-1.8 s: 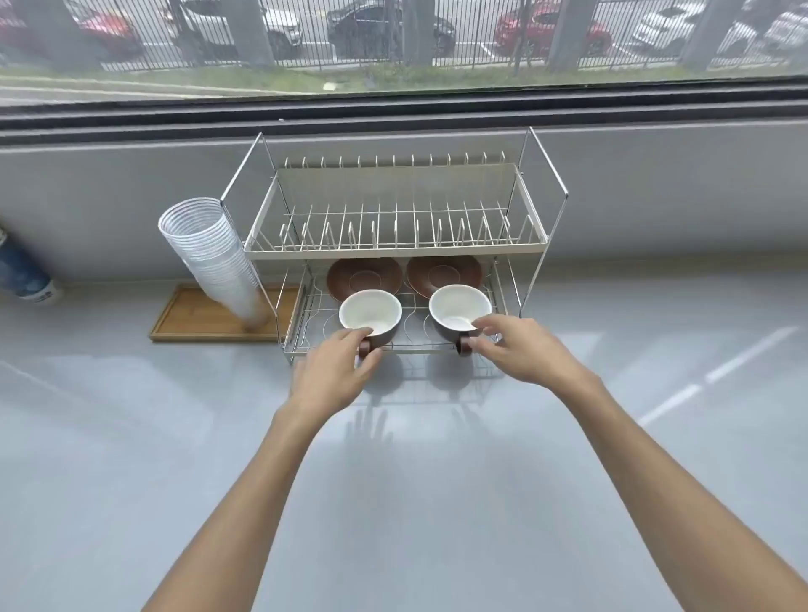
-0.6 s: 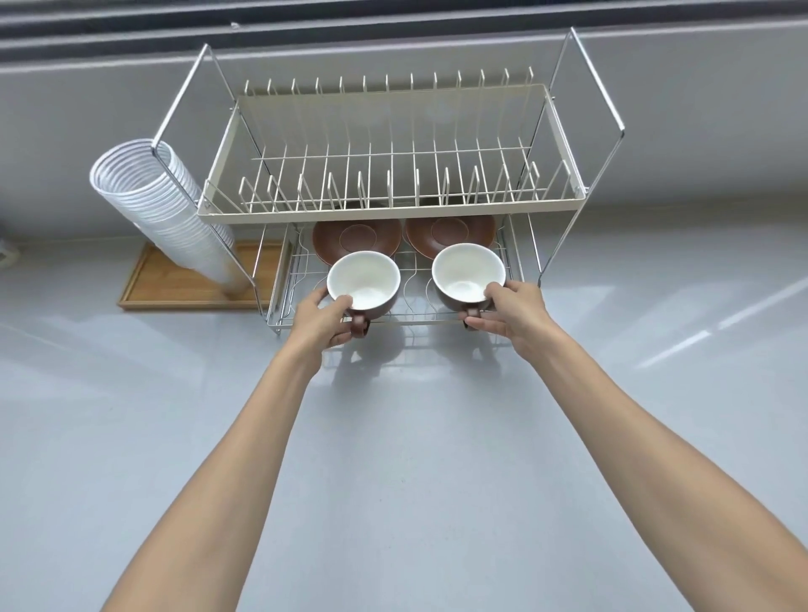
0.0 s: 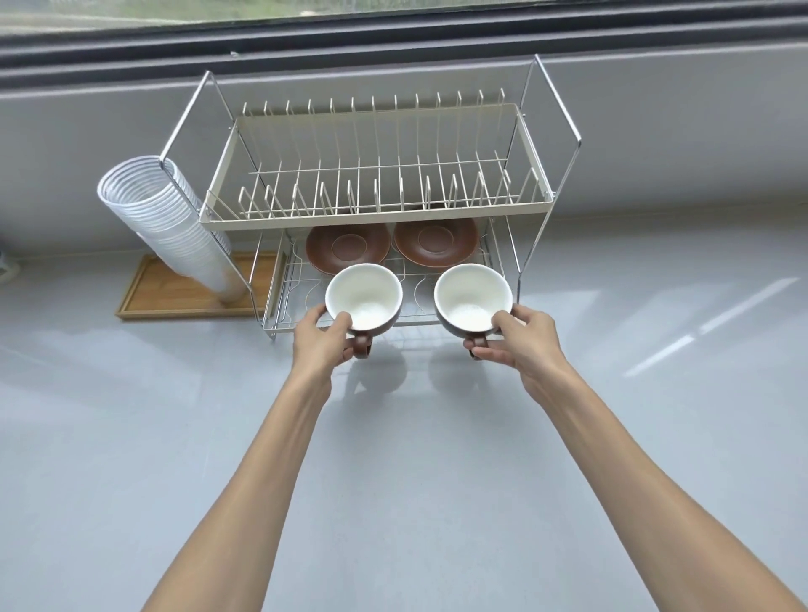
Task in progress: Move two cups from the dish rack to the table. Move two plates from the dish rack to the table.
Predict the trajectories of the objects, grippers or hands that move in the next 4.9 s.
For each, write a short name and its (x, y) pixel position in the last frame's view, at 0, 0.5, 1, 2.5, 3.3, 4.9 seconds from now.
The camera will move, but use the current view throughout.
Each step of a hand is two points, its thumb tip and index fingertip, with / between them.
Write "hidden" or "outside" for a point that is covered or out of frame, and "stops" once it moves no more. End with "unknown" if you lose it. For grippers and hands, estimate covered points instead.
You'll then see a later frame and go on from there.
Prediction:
brown cup with white interior: (364, 299) (469, 382) (554, 380) stops
brown cup with white interior: (472, 300) (576, 398) (661, 401) stops
left hand: (344, 323)/(337, 303) (445, 408)/(438, 377) (529, 405)/(518, 373) (525, 393)/(509, 374) (384, 329)/(374, 297) (415, 256)/(406, 262)
right hand: (497, 328)/(485, 317) (605, 436)/(585, 416) (687, 438)/(674, 415) (706, 415)/(712, 420) (458, 331)/(467, 302) (446, 241)/(464, 225)

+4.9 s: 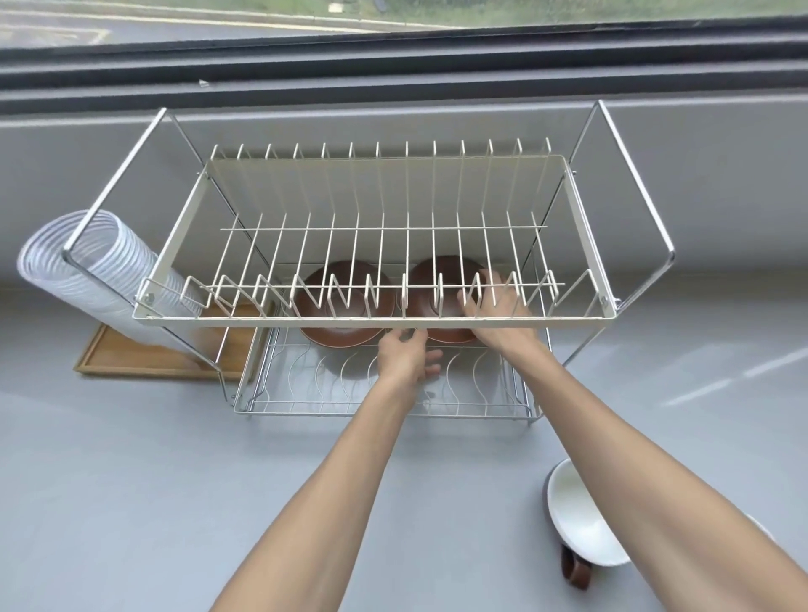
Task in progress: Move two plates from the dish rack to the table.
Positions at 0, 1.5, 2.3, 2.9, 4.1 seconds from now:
brown saucer plate: (448, 300) (419, 478) outside outside outside
left hand: (423, 328)/(413, 329) (366, 488)/(368, 467) outside outside outside
right hand: (462, 307)/(485, 284) (459, 458)/(476, 432) outside outside outside

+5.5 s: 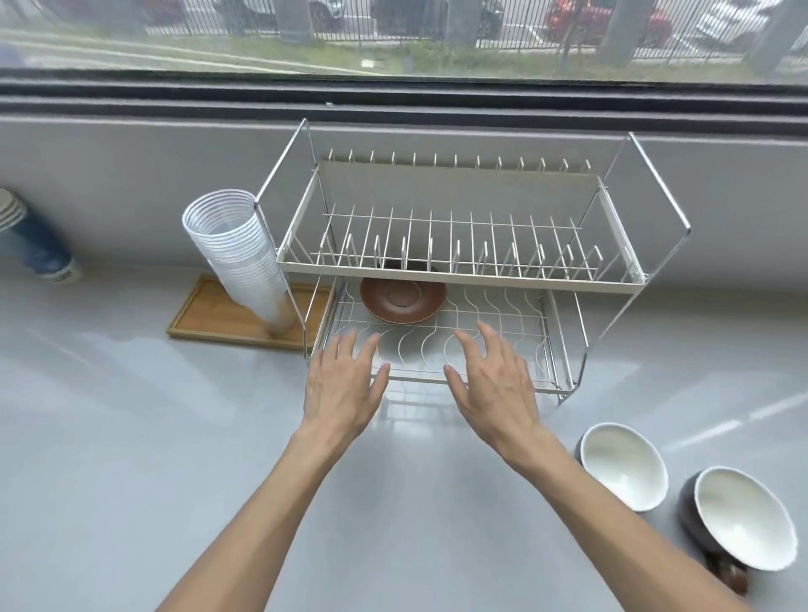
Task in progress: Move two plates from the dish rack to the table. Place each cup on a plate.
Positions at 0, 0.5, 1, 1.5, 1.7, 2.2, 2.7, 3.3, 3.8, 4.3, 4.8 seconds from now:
brown saucer plate: (403, 294) (403, 294) (404, 287) (416, 315) (423, 335) (455, 428) (498, 552) (542, 597) (543, 597) (550, 594) (550, 594)
left hand: (383, 365)/(372, 337) (374, 283)/(365, 285) (370, 273)/(364, 274) (378, 303)/(384, 306) (387, 326)/(380, 325) (410, 411)/(404, 402) (456, 536)/(445, 512) (508, 576)/(492, 550) (514, 569)/(483, 532) (690, 565)/(665, 510) (772, 542)/(714, 494)
right hand: (450, 369)/(461, 335) (428, 295)/(442, 278) (426, 284)/(439, 295) (436, 307)/(445, 313) (450, 327)/(461, 316) (490, 417)/(501, 400) (537, 543)/(549, 516) (580, 593)/(591, 567) (583, 594)/(588, 562) (760, 584)/(759, 547) (802, 550)/outside

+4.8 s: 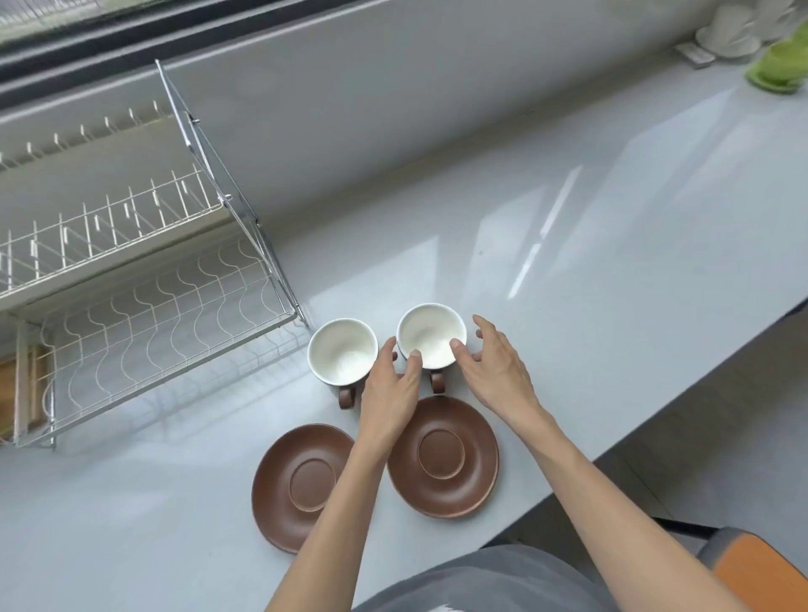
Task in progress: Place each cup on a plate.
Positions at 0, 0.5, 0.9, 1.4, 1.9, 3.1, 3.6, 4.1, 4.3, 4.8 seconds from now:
brown cup with white interior: (343, 353) (343, 353) (343, 353) (343, 353) (343, 353) (343, 353) (342, 351) (340, 361) (333, 372) (295, 459)
brown cup with white interior: (432, 338) (430, 336) (438, 341) (443, 421) (445, 448) stops
left hand: (422, 348)/(401, 334) (413, 340)/(417, 328) (415, 342)/(404, 325) (406, 422)/(411, 403) (404, 448)/(410, 431) (322, 371)/(304, 339) (327, 362)/(305, 338) (317, 365)/(310, 348) (303, 378)/(301, 356) (254, 468)/(258, 439)
right hand: (453, 339)/(474, 316) (453, 327)/(446, 327) (462, 329)/(454, 325) (470, 411)/(459, 408) (473, 439)/(466, 427) (373, 355)/(385, 318) (348, 351)/(371, 316) (348, 355)/(369, 333) (340, 365)/(364, 340) (298, 454)/(325, 418)

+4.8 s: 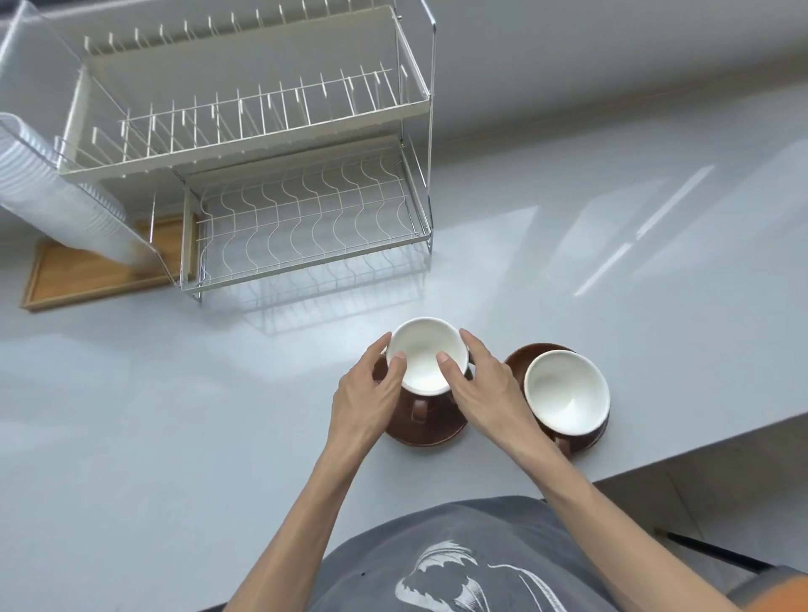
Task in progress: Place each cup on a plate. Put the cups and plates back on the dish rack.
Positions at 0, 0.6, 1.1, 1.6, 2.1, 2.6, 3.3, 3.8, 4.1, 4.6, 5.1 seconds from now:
brown cup with white interior: (427, 358) (417, 393) (420, 384) (422, 385) (419, 383) (394, 331) (348, 215) (345, 181) stops
brown saucer plate: (424, 424) (424, 424) (424, 424) (426, 431) (423, 429) (402, 376) (357, 259) (351, 220) (354, 218) (352, 214) (352, 208)
left hand: (401, 352)/(397, 332) (394, 389)/(392, 367) (402, 387)/(394, 359) (381, 368)/(383, 356) (385, 364)/(392, 356) (356, 322)/(359, 311) (311, 213)/(314, 209) (311, 180)/(319, 189) (315, 178)/(321, 183) (319, 192)/(320, 191) (351, 249)/(348, 236)
right hand: (440, 352)/(455, 332) (433, 387)/(445, 361) (436, 385)/(453, 355) (455, 370)/(457, 356) (450, 358)/(440, 361) (423, 295)/(414, 308) (376, 182)/(383, 202) (375, 155)/(367, 173) (378, 158)/(368, 171) (372, 167)/(373, 173) (396, 238)/(399, 225)

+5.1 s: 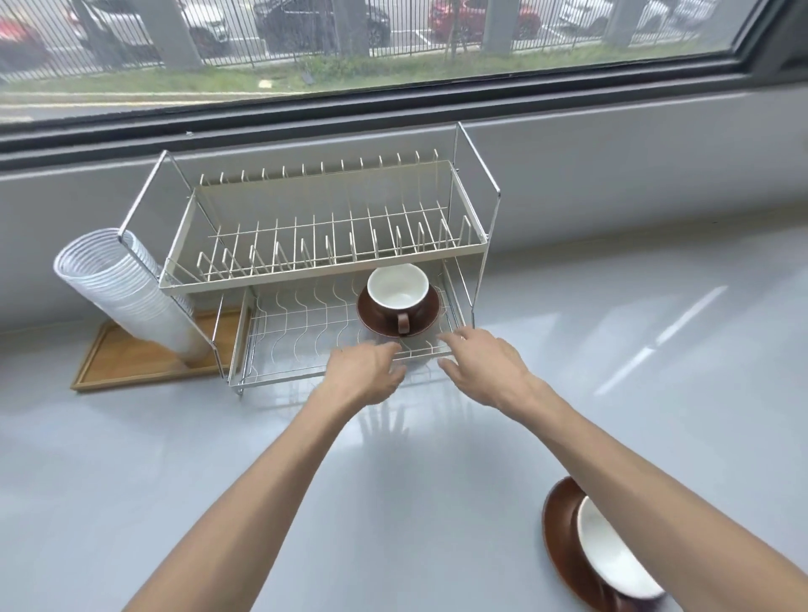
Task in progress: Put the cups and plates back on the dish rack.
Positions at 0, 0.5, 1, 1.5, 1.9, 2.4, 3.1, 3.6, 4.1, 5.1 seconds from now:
brown cup with white interior: (612, 553) (612, 553) (612, 553) (603, 536) (601, 535) (537, 508) (422, 464) (369, 420) (315, 340) (297, 315)
brown saucer plate: (567, 540) (567, 540) (567, 540) (572, 578) (571, 578) (516, 555) (418, 516) (369, 470) (315, 384) (316, 350)
left hand: (400, 363)/(395, 346) (495, 453)/(483, 419) (568, 527)/(551, 487) (591, 511)/(565, 490) (593, 514)/(582, 500) (515, 491)/(514, 480) (382, 464)/(387, 456) (322, 414)/(326, 404) (272, 330)/(279, 327) (268, 310)/(265, 304)
right hand: (445, 356)/(445, 341) (534, 448)/(540, 414) (631, 534)/(642, 499) (666, 529)/(646, 509) (667, 523)/(638, 519) (591, 486)/(567, 491) (451, 430)/(449, 447) (393, 383)/(388, 404) (338, 305)/(333, 328) (321, 290)/(318, 312)

